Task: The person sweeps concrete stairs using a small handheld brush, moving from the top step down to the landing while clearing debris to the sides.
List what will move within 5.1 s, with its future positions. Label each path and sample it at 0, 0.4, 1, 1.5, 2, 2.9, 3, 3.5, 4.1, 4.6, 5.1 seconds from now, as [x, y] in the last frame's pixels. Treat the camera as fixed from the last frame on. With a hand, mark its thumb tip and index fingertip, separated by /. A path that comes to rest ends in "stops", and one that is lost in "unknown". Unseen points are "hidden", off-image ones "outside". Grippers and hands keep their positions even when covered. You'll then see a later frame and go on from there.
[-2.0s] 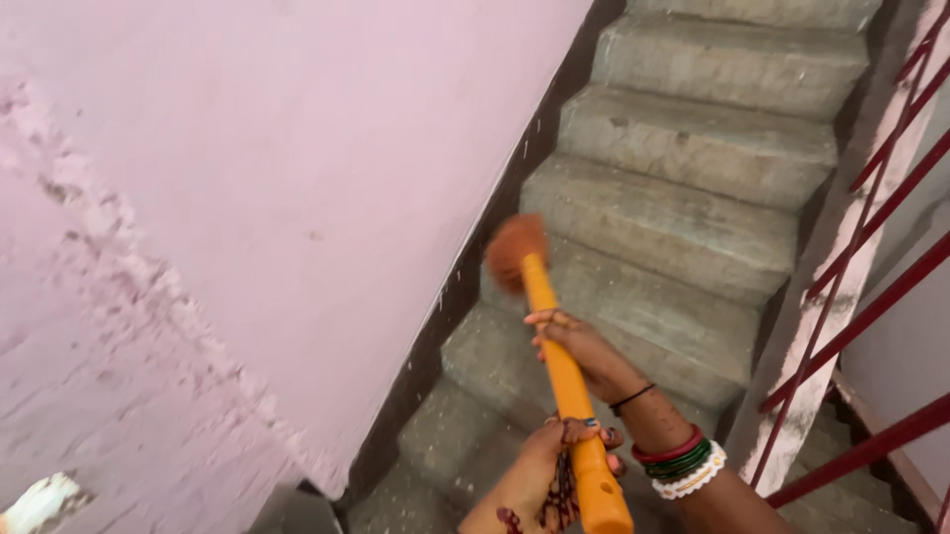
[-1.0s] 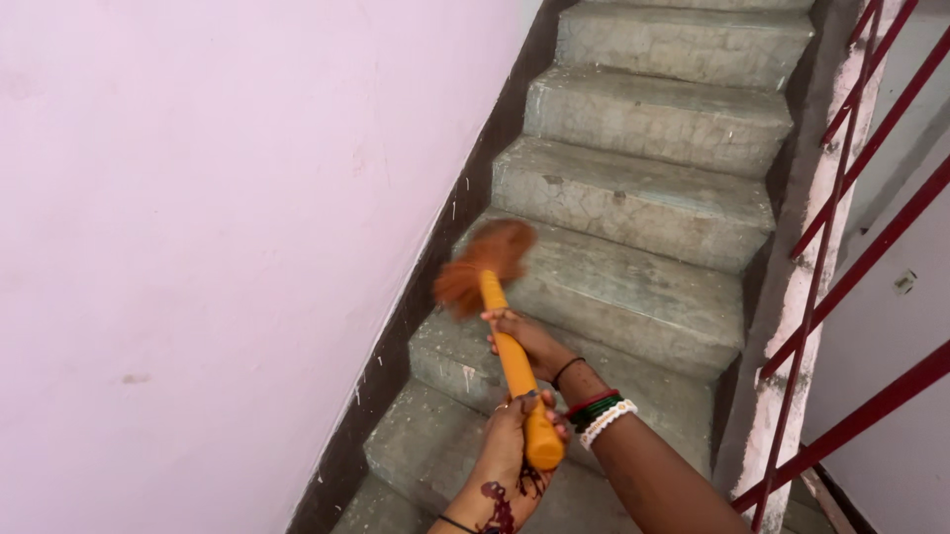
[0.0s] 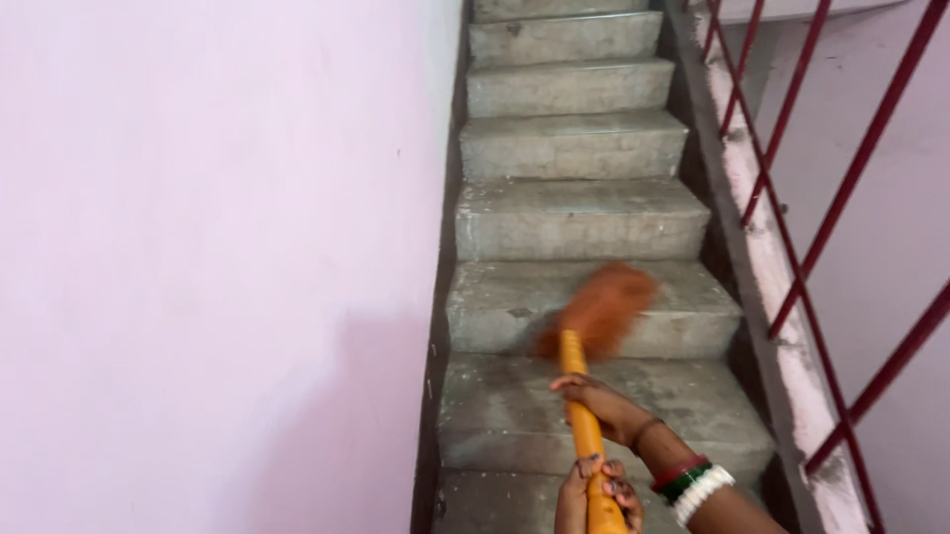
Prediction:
orange hand broom: [577, 374] [617, 327] [641, 332] [694, 309] [679, 330] [716, 340] [688, 352] [638, 346] [665, 381] [626, 348] [680, 382]
left hand: [596, 453]/[604, 469] [721, 447]/[714, 432] [657, 415]/[658, 428] [759, 409]/[756, 409] [679, 389]/[687, 400] [726, 374]/[740, 384] [696, 398]/[709, 406] [701, 402]/[706, 412] [687, 444]/[698, 460] [721, 425]/[719, 435] [713, 479]/[718, 495]
right hand: [563, 387]/[556, 384] [622, 345]/[607, 341] [631, 352]/[620, 348] [694, 325]/[679, 318] [632, 350]/[625, 348] [689, 348]/[681, 334] [661, 368]/[653, 353] [628, 359]/[605, 340] [647, 406]/[646, 381] [637, 370]/[616, 343] [666, 410]/[671, 401]

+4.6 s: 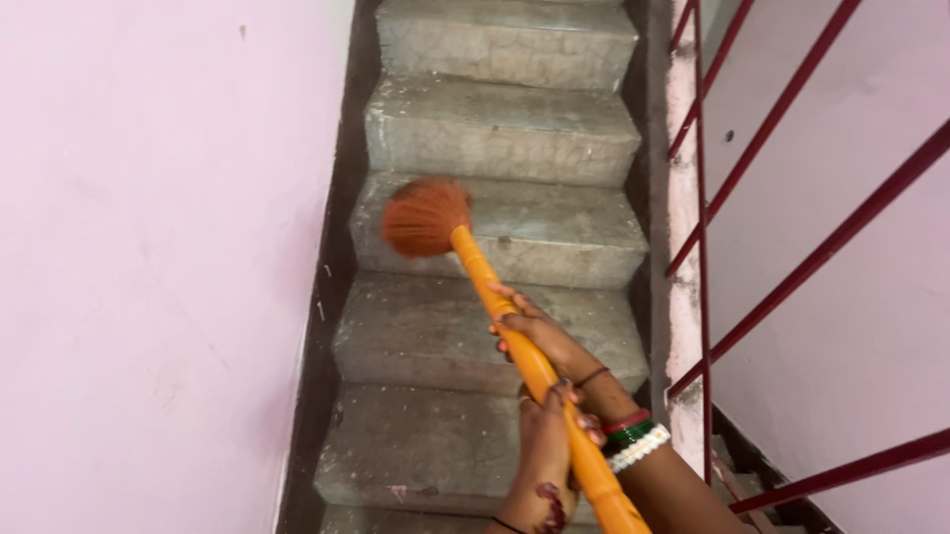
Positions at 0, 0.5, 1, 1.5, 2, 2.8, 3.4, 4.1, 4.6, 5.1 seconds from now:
orange hand broom: [493, 297] [558, 325] [458, 319] [568, 317] [421, 308] [653, 327] [470, 364] [626, 333] [491, 339] [612, 327]
left hand: [565, 382]/[563, 390] [565, 418]/[568, 431] [512, 412]/[510, 407] [569, 405]/[561, 418] [475, 383]/[483, 399] [686, 410]/[684, 415] [554, 419]/[568, 429] [656, 412]/[652, 419] [553, 418]/[565, 434] [653, 445]/[652, 449]
right hand: [501, 320]/[490, 288] [540, 351]/[550, 339] [452, 345]/[457, 324] [548, 342]/[563, 328] [418, 349]/[438, 306] [637, 369]/[643, 327] [497, 407]/[471, 358] [626, 372]/[627, 337] [506, 383]/[487, 349] [601, 372]/[589, 337]

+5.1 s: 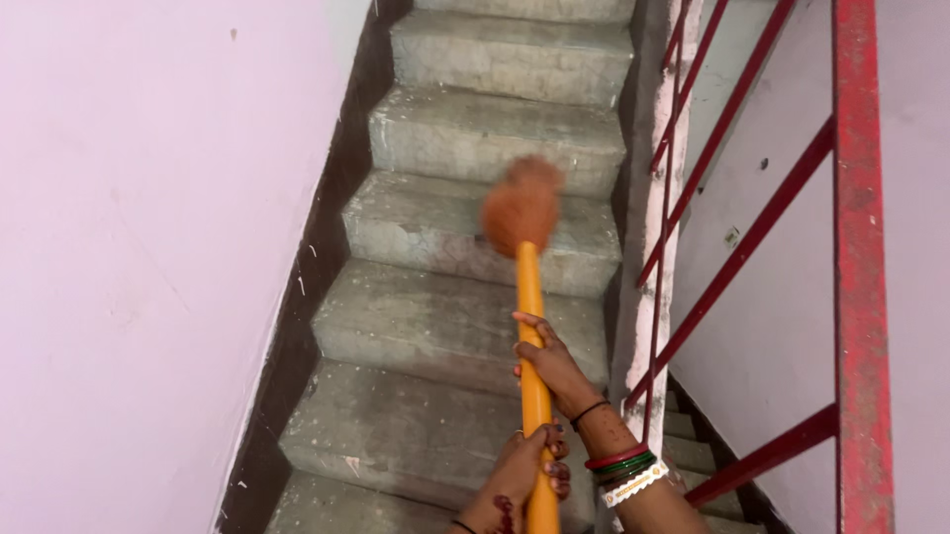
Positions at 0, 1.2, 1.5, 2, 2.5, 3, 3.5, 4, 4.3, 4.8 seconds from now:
orange hand broom: [531, 314] [519, 297] [482, 322] [411, 332] [526, 355] [437, 330] [551, 327] [444, 327] [427, 322] [558, 340]
left hand: [554, 431]/[554, 435] [521, 381]/[519, 394] [452, 394]/[465, 399] [439, 399]/[444, 402] [514, 429]/[508, 444] [458, 403]/[464, 424] [541, 399]/[544, 410] [453, 405]/[462, 423] [479, 410]/[485, 431] [543, 419]/[543, 438]
right hand: [514, 355]/[511, 323] [498, 317]/[495, 295] [455, 351]/[455, 333] [398, 343]/[388, 324] [508, 369]/[534, 351] [431, 359]/[449, 326] [530, 350]/[534, 322] [435, 362]/[434, 338] [436, 364]/[426, 342] [538, 363]/[537, 344]

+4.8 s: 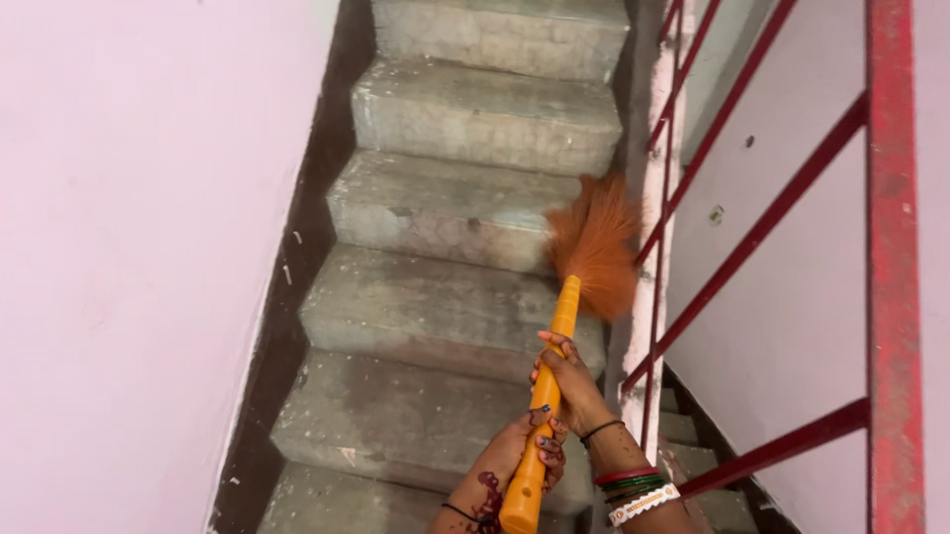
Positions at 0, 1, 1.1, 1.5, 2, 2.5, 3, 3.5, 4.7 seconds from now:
orange hand broom: [563, 326] [515, 291] [551, 300] [501, 319] [427, 340] [488, 420] [339, 404] [317, 394] [466, 382]
left hand: [549, 408]/[549, 427] [574, 393]/[579, 398] [583, 394]/[583, 417] [509, 415]/[515, 439] [458, 474]/[468, 485] outside [348, 508]/outside [219, 512]/outside [635, 448]/[652, 437]
right hand: [542, 351]/[540, 330] [516, 330]/[500, 312] [541, 336]/[530, 318] [490, 362]/[480, 351] [420, 397]/[411, 359] [452, 448]/[463, 415] [324, 443]/[323, 409] [283, 421]/[301, 392] [507, 428]/[466, 405]

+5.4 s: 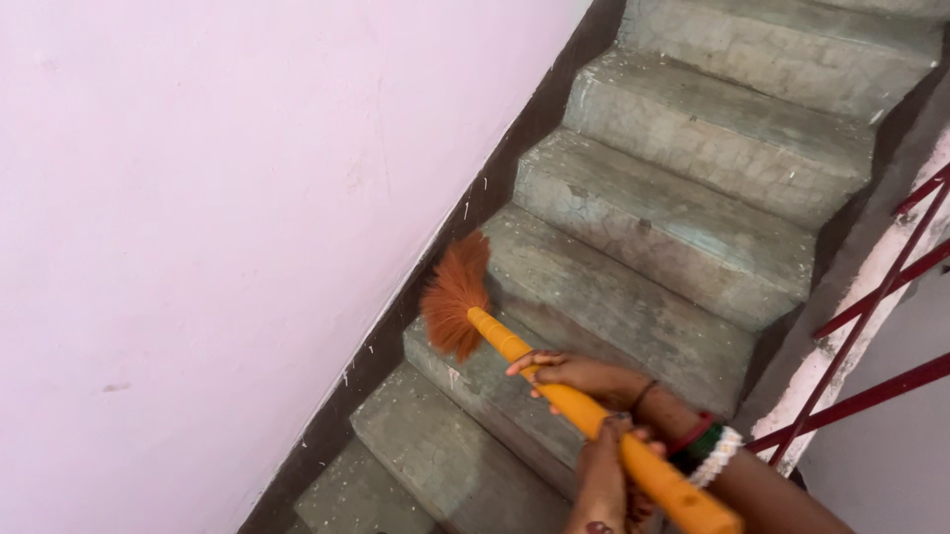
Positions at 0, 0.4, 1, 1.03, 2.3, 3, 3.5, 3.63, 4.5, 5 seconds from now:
orange hand broom: [527, 360] [620, 349] [546, 347] [546, 344] [624, 251] [705, 89] outside outside [729, 72] [854, 48]
left hand: [615, 417]/[630, 422] [746, 439]/[766, 458] [625, 412]/[635, 420] [634, 408]/[643, 415] [655, 304]/[660, 316] [658, 119]/[656, 133] [687, 24]/[689, 38] [711, 14]/[709, 28] [747, 108]/[750, 119] [861, 113]/[849, 128]
right hand: [532, 379]/[510, 378] [637, 365]/[610, 365] [546, 362]/[528, 359] [551, 357]/[533, 355] [617, 261]/[600, 257] [689, 112]/[676, 113] outside/[650, 14] outside/[675, 7] [708, 101]/[694, 102] [822, 84]/[805, 82]

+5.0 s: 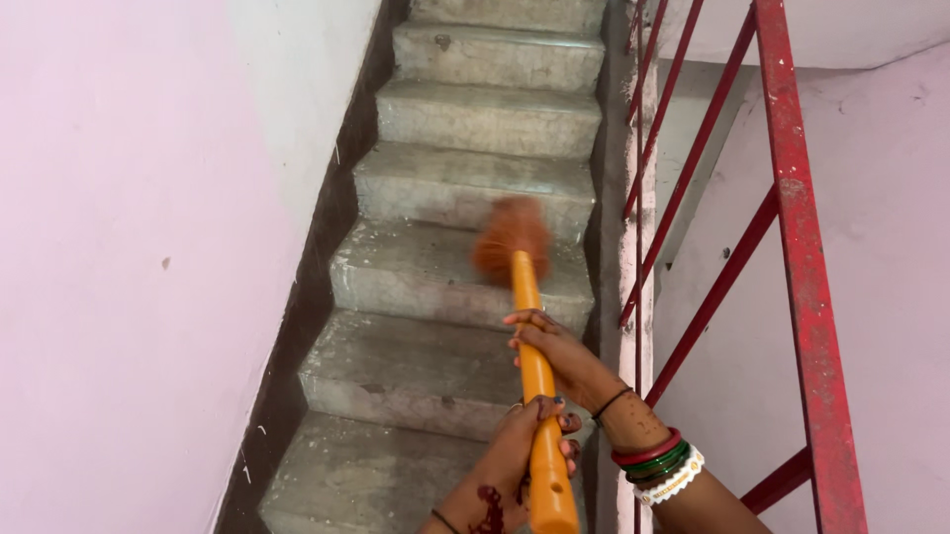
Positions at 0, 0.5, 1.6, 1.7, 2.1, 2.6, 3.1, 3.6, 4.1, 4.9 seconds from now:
orange hand broom: [528, 314] [487, 336] [499, 357] [480, 356] [446, 335] [514, 353] [383, 322] [447, 318] [380, 316] [430, 328]
left hand: [553, 402]/[551, 408] [478, 395]/[481, 411] [490, 418]/[495, 436] [481, 423]/[488, 440] [503, 406]/[509, 419] [493, 414]/[491, 434] [407, 389]/[412, 405] [430, 403]/[436, 408] [393, 391]/[391, 408] [399, 398]/[418, 403]
right hand: [520, 334]/[509, 327] [470, 352]/[461, 347] [480, 377]/[471, 374] [462, 379]/[454, 378] [444, 353]/[426, 342] [497, 364]/[490, 352] [376, 348]/[370, 337] [435, 340]/[434, 325] [364, 341]/[361, 333] [402, 346]/[400, 338]

